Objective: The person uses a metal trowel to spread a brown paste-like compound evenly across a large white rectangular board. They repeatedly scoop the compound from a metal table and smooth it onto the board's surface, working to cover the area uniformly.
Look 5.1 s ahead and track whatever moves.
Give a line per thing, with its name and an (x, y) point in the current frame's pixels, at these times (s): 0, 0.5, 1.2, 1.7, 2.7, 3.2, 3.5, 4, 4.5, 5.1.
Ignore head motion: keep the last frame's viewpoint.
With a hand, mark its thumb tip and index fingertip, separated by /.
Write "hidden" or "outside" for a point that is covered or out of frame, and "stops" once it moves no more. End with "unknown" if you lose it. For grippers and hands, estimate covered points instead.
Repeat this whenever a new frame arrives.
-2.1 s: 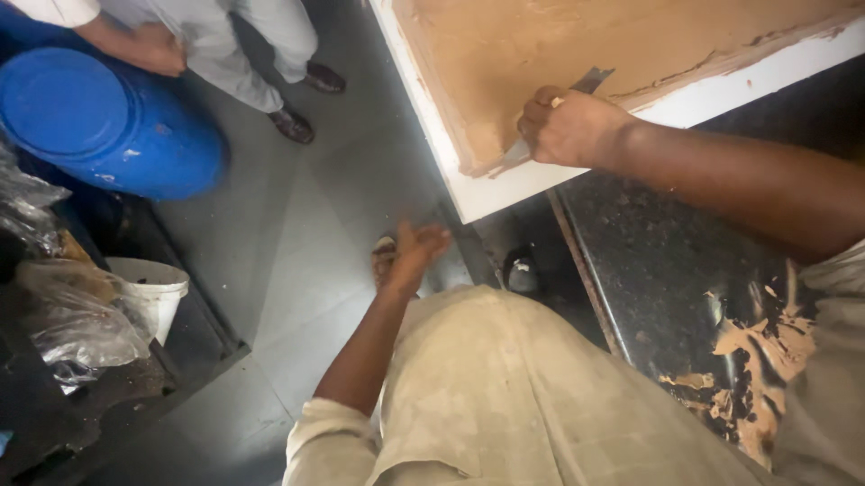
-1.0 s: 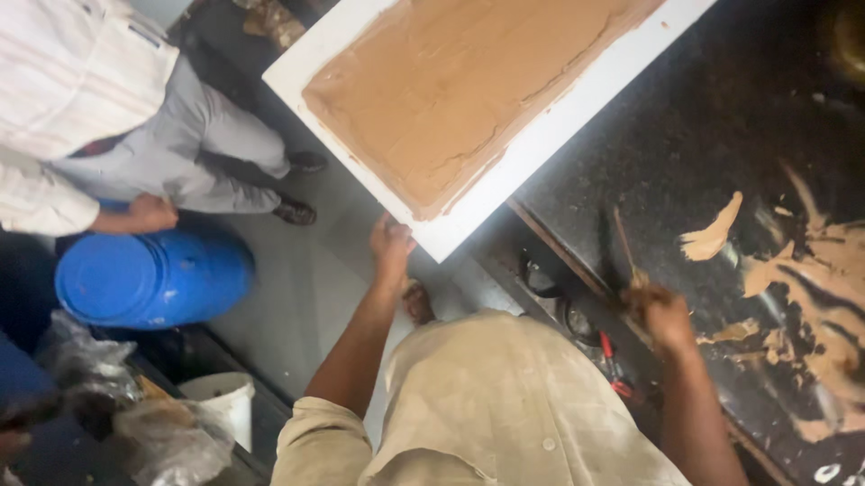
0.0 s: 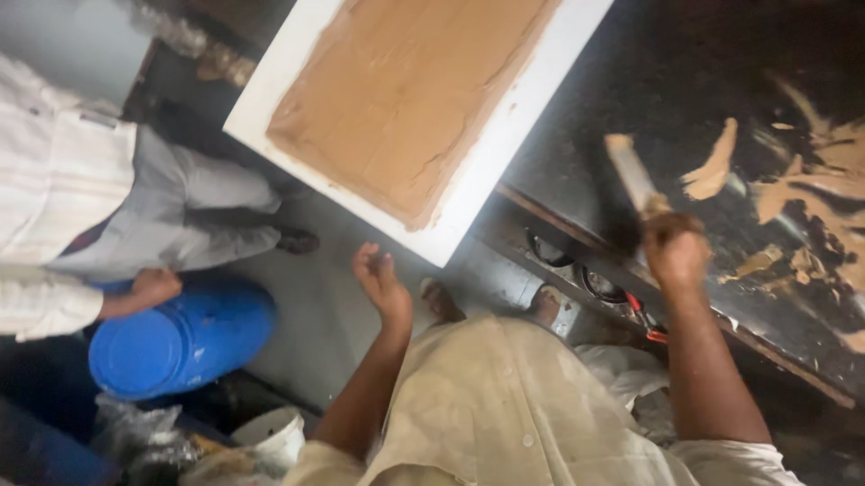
white rectangular board coated with brown paste: (419, 74) (419, 74) (419, 74) (419, 74) (419, 74) (419, 74) (419, 74) (419, 74) (577, 38) (556, 64)
long metal spatula trowel: (639, 189) (709, 203) (755, 213) (773, 198) (785, 207) (807, 186) outside (772, 219) (726, 177) (705, 137)
left hand: (389, 258)/(369, 243) (648, 263)/(644, 263) (685, 244)/(670, 252) (713, 233)/(694, 239) (718, 251)/(698, 254) (720, 245)/(713, 271) (770, 279)/(737, 280) (695, 256)/(681, 256) (381, 88)/(349, 84) (391, 210)/(375, 201)
right hand: (646, 222)/(652, 223) (686, 234)/(688, 223) (772, 245)/(769, 229) (773, 255)/(803, 217) outside/(838, 218) (737, 219)/(725, 197) (859, 225)/(861, 222) (732, 261)/(745, 227) (678, 209)/(690, 200) (677, 166)/(682, 146)

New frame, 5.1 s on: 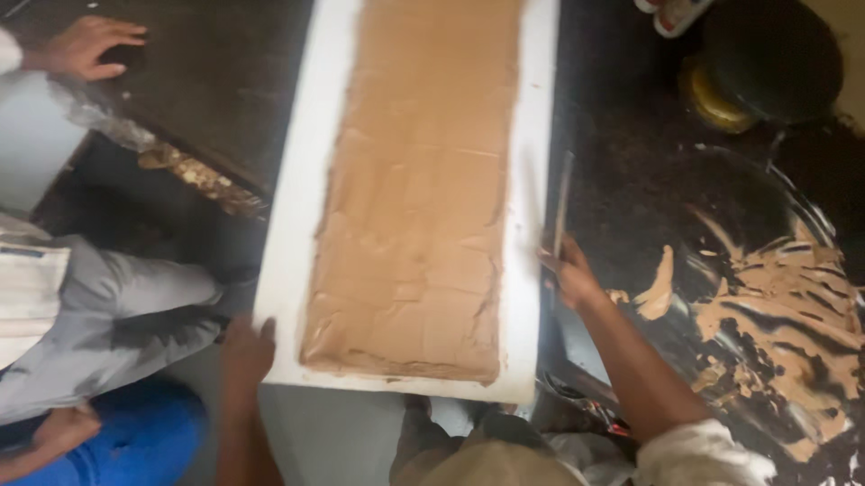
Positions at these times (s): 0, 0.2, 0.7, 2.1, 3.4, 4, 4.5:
white rectangular board coated with brown paste: (422, 162) (376, 167) (349, 143) (475, 202) stops
long metal spatula trowel: (561, 223) (523, 201) (703, 330) (735, 462) (755, 425) (715, 353) (675, 384)
left hand: (269, 322)/(252, 314) (242, 330)/(221, 327) (257, 311)/(254, 301) (291, 312)/(266, 297) (599, 441)/(604, 404) (553, 410)/(556, 373) (581, 397)/(585, 359)
right hand: (539, 252)/(546, 230) (514, 221)/(523, 199) (677, 366)/(710, 335) (685, 479)/(701, 478) (730, 442)/(735, 441) (678, 393)/(675, 402) (664, 441)/(662, 420)

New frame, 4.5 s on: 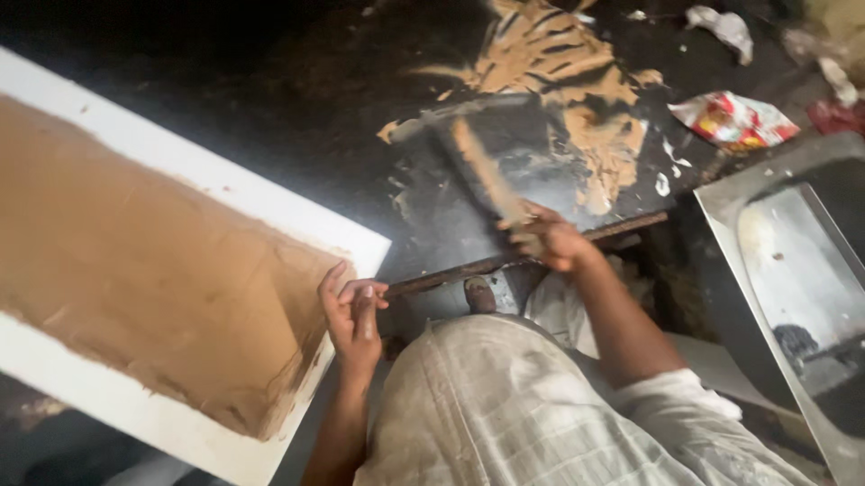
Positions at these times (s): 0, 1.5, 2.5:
long metal spatula trowel: (492, 182) (430, 172) (577, 54)
left hand: (371, 288)/(347, 262) (374, 231)/(359, 206) (434, 269)/(412, 239)
right hand: (524, 226)/(514, 213) (463, 187)/(454, 180) (564, 99)/(572, 84)

